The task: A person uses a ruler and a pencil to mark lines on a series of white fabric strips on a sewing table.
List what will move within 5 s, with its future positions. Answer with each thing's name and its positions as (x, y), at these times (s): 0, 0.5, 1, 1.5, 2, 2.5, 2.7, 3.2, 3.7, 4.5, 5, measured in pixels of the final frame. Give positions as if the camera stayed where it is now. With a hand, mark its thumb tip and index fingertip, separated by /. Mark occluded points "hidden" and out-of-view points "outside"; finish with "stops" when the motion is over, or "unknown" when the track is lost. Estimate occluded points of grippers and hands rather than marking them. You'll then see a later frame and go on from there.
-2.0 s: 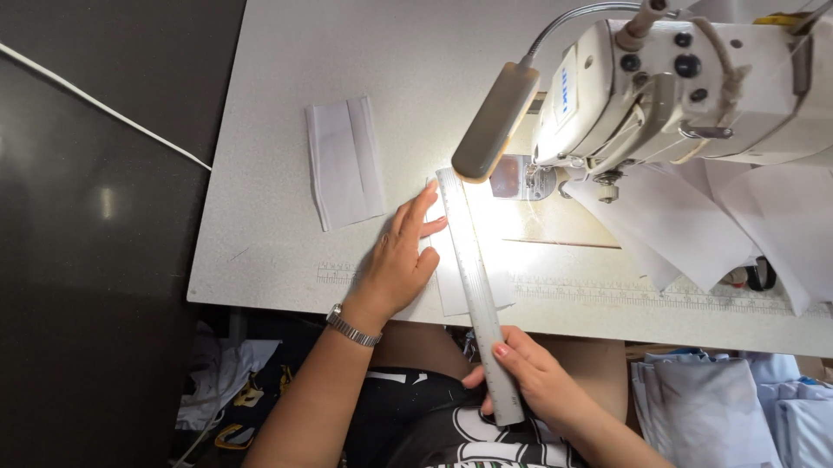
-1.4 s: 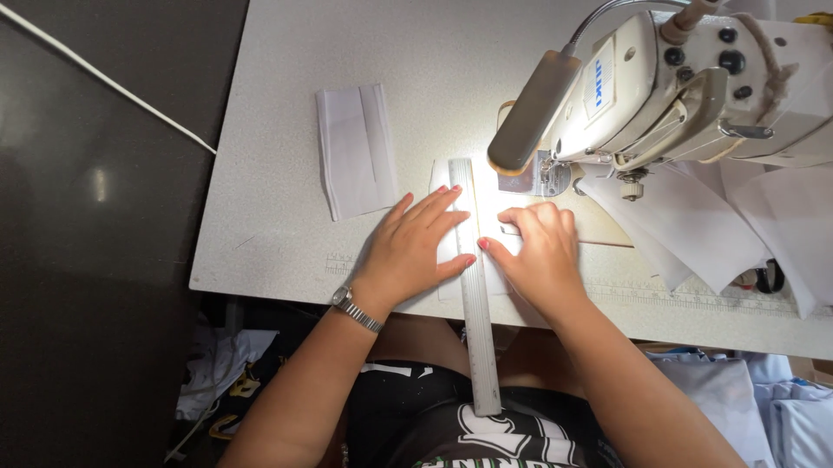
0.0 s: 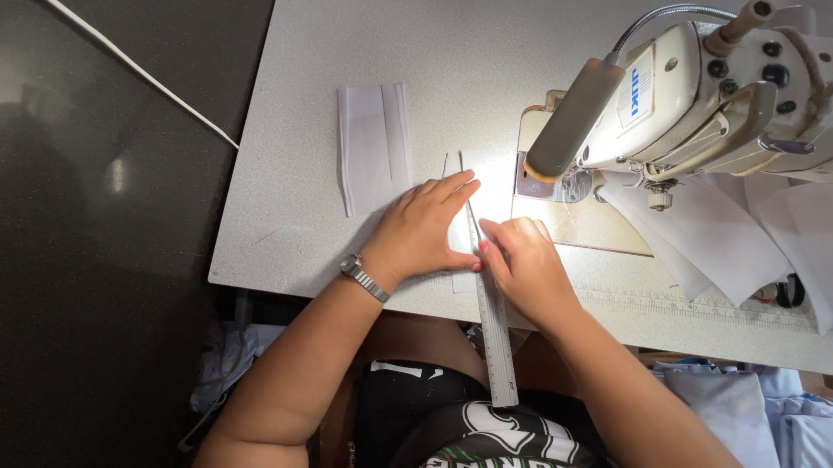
metal ruler: (489, 289) (488, 295) (485, 293) (484, 278) (482, 291) (499, 300) (493, 306) (493, 288) (489, 289) stops
left hand: (480, 267)/(476, 189) (476, 254)/(469, 195) (476, 230)/(474, 188) stops
right hand: (483, 246)/(480, 225) (473, 287)/(486, 249) (470, 292)/(479, 253) (465, 319)/(478, 283) (465, 345)/(479, 298) (500, 365)/(504, 324) (488, 358)/(497, 316) (475, 304)/(497, 269) (474, 304)/(490, 270) stops

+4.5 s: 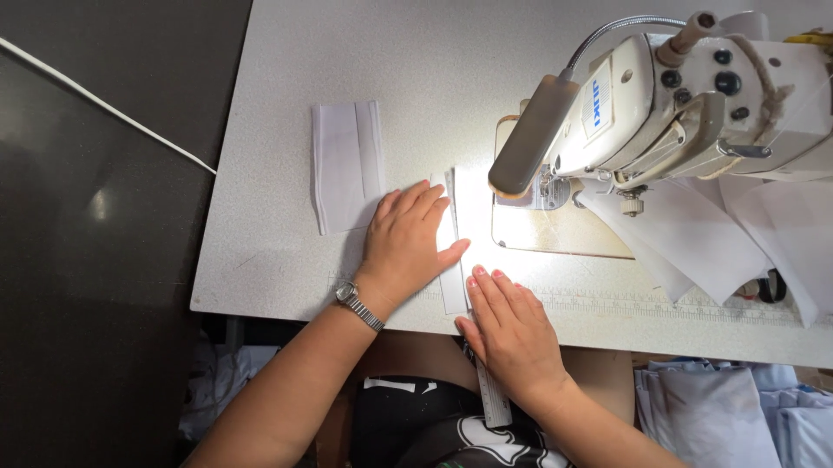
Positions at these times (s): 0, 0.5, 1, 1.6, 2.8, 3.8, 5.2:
left hand: (464, 241)/(446, 201) (463, 243)/(452, 200) (463, 242)/(458, 202) (469, 258)/(457, 195) (478, 268)/(464, 201) (474, 273)/(467, 194) (475, 276)/(467, 196)
right hand: (458, 316)/(470, 283) (460, 316)/(470, 284) (460, 315)/(470, 284) (458, 332)/(457, 305) (514, 326)/(518, 288) unknown

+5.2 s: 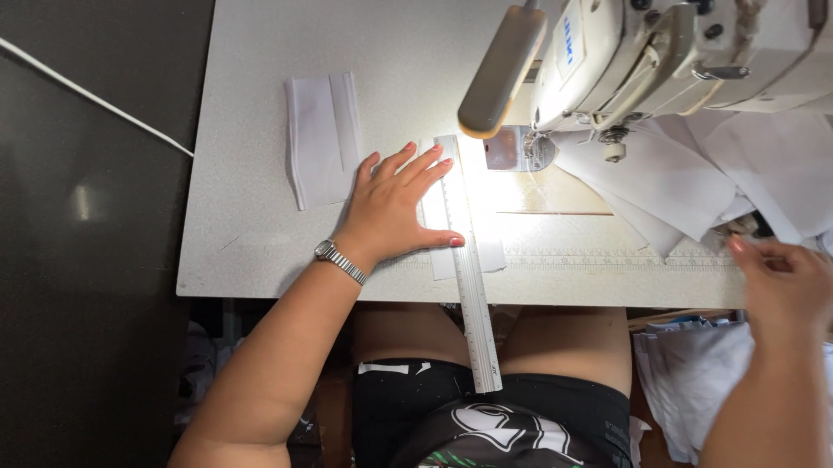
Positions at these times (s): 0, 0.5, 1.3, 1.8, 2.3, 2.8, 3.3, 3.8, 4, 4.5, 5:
yellow pencil: hidden hidden (609, 209) (504, 222) (512, 210) (498, 205) (493, 192) (493, 193) (495, 194) (472, 195) (496, 192)
white fabric strip: (463, 207) (464, 207) (460, 207) (460, 209) (463, 208) (458, 213) (454, 213) stops
left hand: (462, 244)/(450, 163) (464, 247)/(451, 167) (466, 246)/(448, 166) (466, 246)/(448, 170) (466, 245)/(449, 168) (462, 252)/(445, 174) (456, 251)/(434, 176) (458, 253)/(433, 173) (459, 253)/(432, 175) stops

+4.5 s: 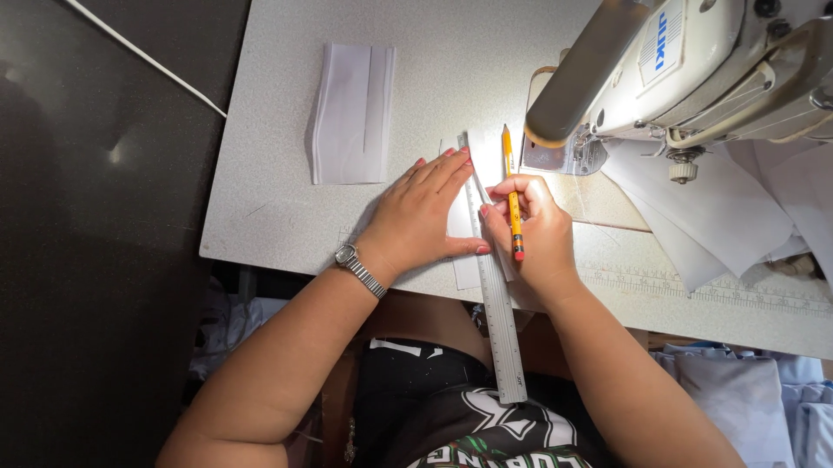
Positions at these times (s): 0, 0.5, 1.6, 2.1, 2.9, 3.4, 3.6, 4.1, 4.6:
yellow pencil: (512, 192) (539, 193) (518, 208) (583, 296) (577, 310) (586, 244) (593, 239) (584, 269) (560, 261)
right hand: (486, 209)/(502, 194) (506, 206)/(527, 188) (498, 225)/(512, 207) (582, 288)/(562, 276) (575, 301)/(553, 290) (525, 228)/(535, 246) (522, 219)/(533, 246) (516, 237)/(529, 263) (509, 219)/(515, 238)

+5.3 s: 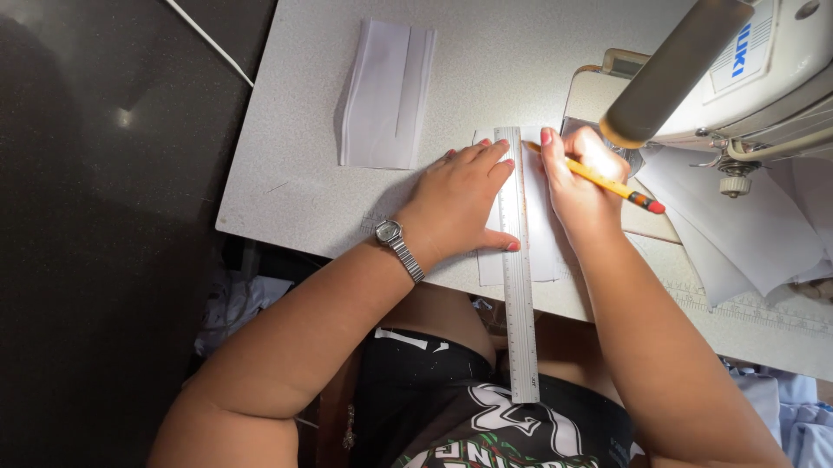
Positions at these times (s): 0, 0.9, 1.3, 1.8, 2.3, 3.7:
yellow pencil: (594, 177) (582, 180) (604, 207) (586, 143) (594, 164) (566, 338)
right hand: (549, 136)/(554, 166) (550, 127)/(552, 159) (553, 165)/(566, 200) (550, 105)/(562, 137) (552, 127)/(559, 161) (561, 339)/(560, 295)

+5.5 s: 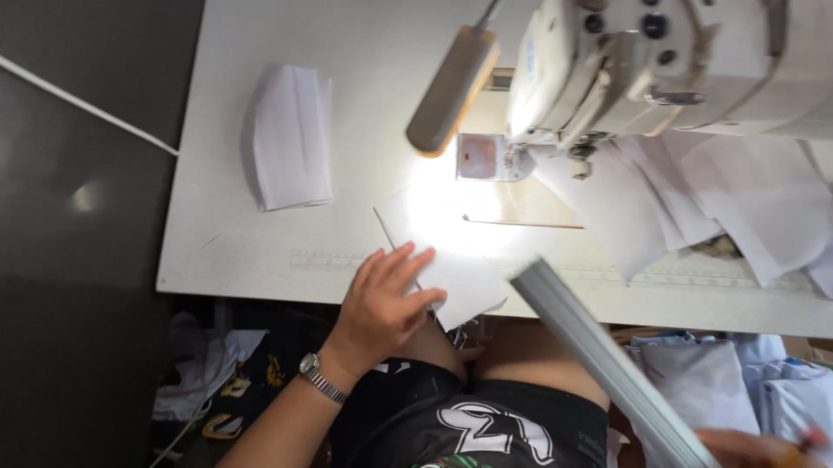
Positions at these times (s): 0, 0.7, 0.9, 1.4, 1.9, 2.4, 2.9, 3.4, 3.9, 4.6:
metal ruler: hidden (524, 274) (534, 277) (446, 268) (430, 279) (401, 279) (423, 283) (435, 276) stops
yellow pencil: hidden (611, 328) (623, 334) (514, 312) (506, 292) (466, 205) (484, 213) (481, 195) (481, 194) (460, 205)
white fabric strip: (442, 255) (434, 237) (424, 221) (382, 215) (419, 221) (422, 234) (429, 234) (427, 221) stops
left hand: (433, 299)/(442, 291) (408, 255)/(416, 237) (391, 247)/(400, 257) (395, 225)/(388, 229) (419, 248)/(407, 204) (413, 266)/(417, 199) (422, 265)/(404, 205) (430, 262)/(419, 197) (433, 265)/(418, 198) (435, 274)/(416, 196)

